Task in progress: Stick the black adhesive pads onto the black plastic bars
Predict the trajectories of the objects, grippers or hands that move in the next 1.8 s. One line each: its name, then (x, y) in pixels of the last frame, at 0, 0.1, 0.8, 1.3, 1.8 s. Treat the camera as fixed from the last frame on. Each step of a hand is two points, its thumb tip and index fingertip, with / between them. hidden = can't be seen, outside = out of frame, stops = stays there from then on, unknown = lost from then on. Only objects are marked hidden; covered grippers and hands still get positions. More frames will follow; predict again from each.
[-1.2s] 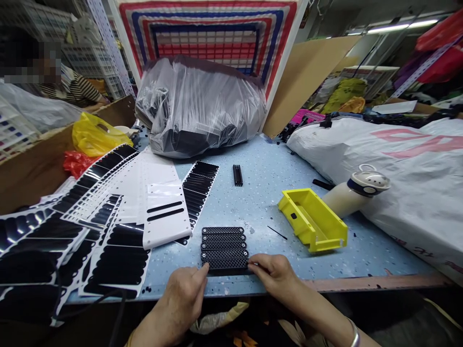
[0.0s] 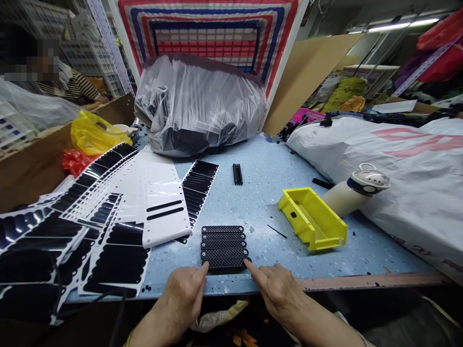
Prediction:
left hand: (199, 277)/(211, 263) (199, 277)/(211, 263) (194, 280)/(209, 264) (186, 284)/(205, 263) (182, 284)/(206, 264)

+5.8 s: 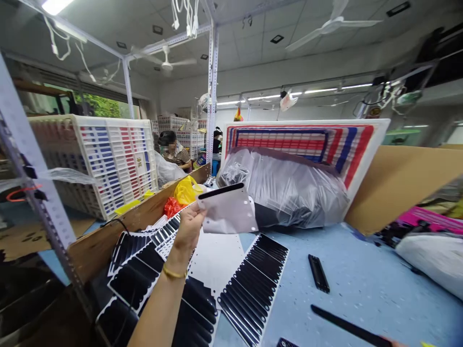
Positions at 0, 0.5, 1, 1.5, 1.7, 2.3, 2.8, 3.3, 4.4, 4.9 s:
white backing sheet: (227, 211) (216, 257) stops
black adhesive pad: (221, 191) (213, 243) stops
left hand: (212, 210)/(216, 208) (209, 250)/(207, 245) outside outside outside outside outside outside outside outside

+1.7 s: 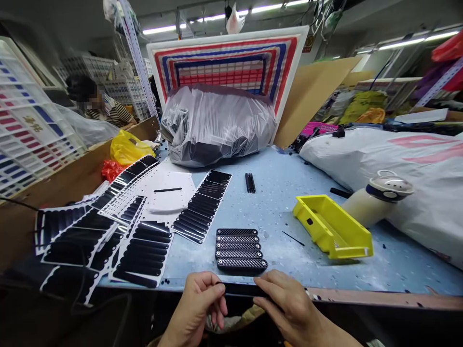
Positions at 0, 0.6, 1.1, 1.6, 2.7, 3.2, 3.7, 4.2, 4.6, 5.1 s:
black adhesive pad: (241, 289) (250, 278) (252, 267) (239, 270) (236, 271) stops
black textured plastic bar: (242, 264) (242, 264) (237, 269) (237, 270) (235, 272) (234, 270) (234, 273) stops
left hand: (229, 281)/(223, 294) (224, 281)/(219, 274) (217, 274)/(220, 277) (219, 277)/(225, 269) (219, 275)/(224, 270) (217, 263)/(221, 275) stops
right hand: (261, 293)/(250, 283) (269, 284)/(258, 278) (263, 269)/(257, 267) (254, 269)/(245, 263) (250, 270)/(243, 266) (251, 265)/(242, 264) (251, 272)/(242, 265) (252, 273)/(243, 265) (254, 272)/(244, 264) (255, 276)/(245, 267)

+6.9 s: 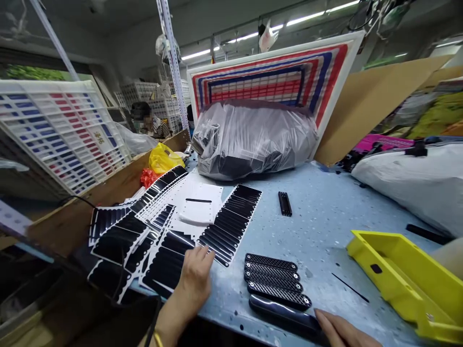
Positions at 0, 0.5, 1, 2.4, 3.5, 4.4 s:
white backing sheet: (198, 209) (198, 209) (211, 234) (213, 287) (206, 248) (206, 248)
black adhesive pad: (198, 200) (198, 200) (214, 211) (219, 256) (279, 297) (296, 286)
left hand: (204, 268)/(216, 257) (206, 241)/(212, 232) (184, 240)/(199, 228) (190, 255)/(196, 255) (261, 283)/(249, 293) (248, 277)/(244, 282)

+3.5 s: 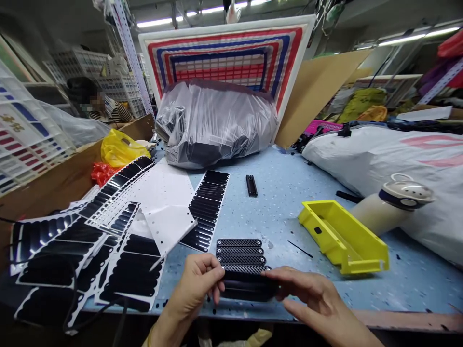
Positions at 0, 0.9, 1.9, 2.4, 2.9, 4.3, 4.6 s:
black adhesive pad: (246, 277) (261, 261) (242, 274) stops
black textured plastic bar: (244, 269) (244, 269) (242, 272) (241, 275) stops
left hand: (230, 266)/(220, 277) (219, 263)/(216, 267) (220, 276)/(222, 269) (220, 277)/(222, 269) (220, 276)/(222, 269) (217, 266)/(220, 273) (218, 265)/(220, 274)
right hand: (282, 293)/(267, 275) (273, 269)/(268, 271) (265, 274)/(259, 273) (258, 272)/(255, 273) (257, 270)/(254, 273) (260, 275)/(255, 276) (261, 276)/(256, 276)

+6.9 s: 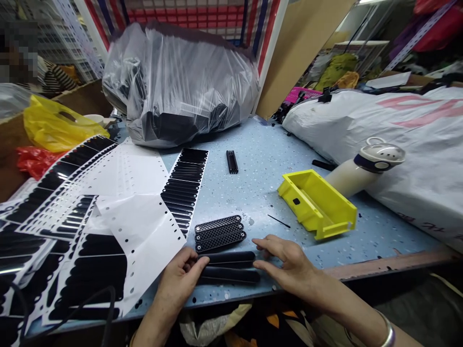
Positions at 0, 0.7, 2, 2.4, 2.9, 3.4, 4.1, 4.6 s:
black adhesive pad: (228, 258) (228, 259) (251, 257) stops
black textured plastic bar: (228, 262) (228, 263) (251, 260) stops
thin black pin: (279, 221) (279, 221) (280, 241) (273, 264) (265, 263) (262, 261) (260, 261) (257, 259)
left hand: (206, 256)/(197, 268) (206, 257)/(197, 269) (241, 263)/(253, 267) (241, 261)/(253, 265) (243, 258)/(256, 260) (242, 258)/(255, 259) (241, 257)/(254, 260) (241, 258)/(250, 269)
right hand: (258, 258)/(248, 245) (255, 258)/(253, 264) (289, 248)/(279, 246) (287, 271)/(277, 275) (290, 276)/(266, 268) (286, 274)/(266, 279) (277, 270)/(270, 284) (272, 272)/(262, 280)

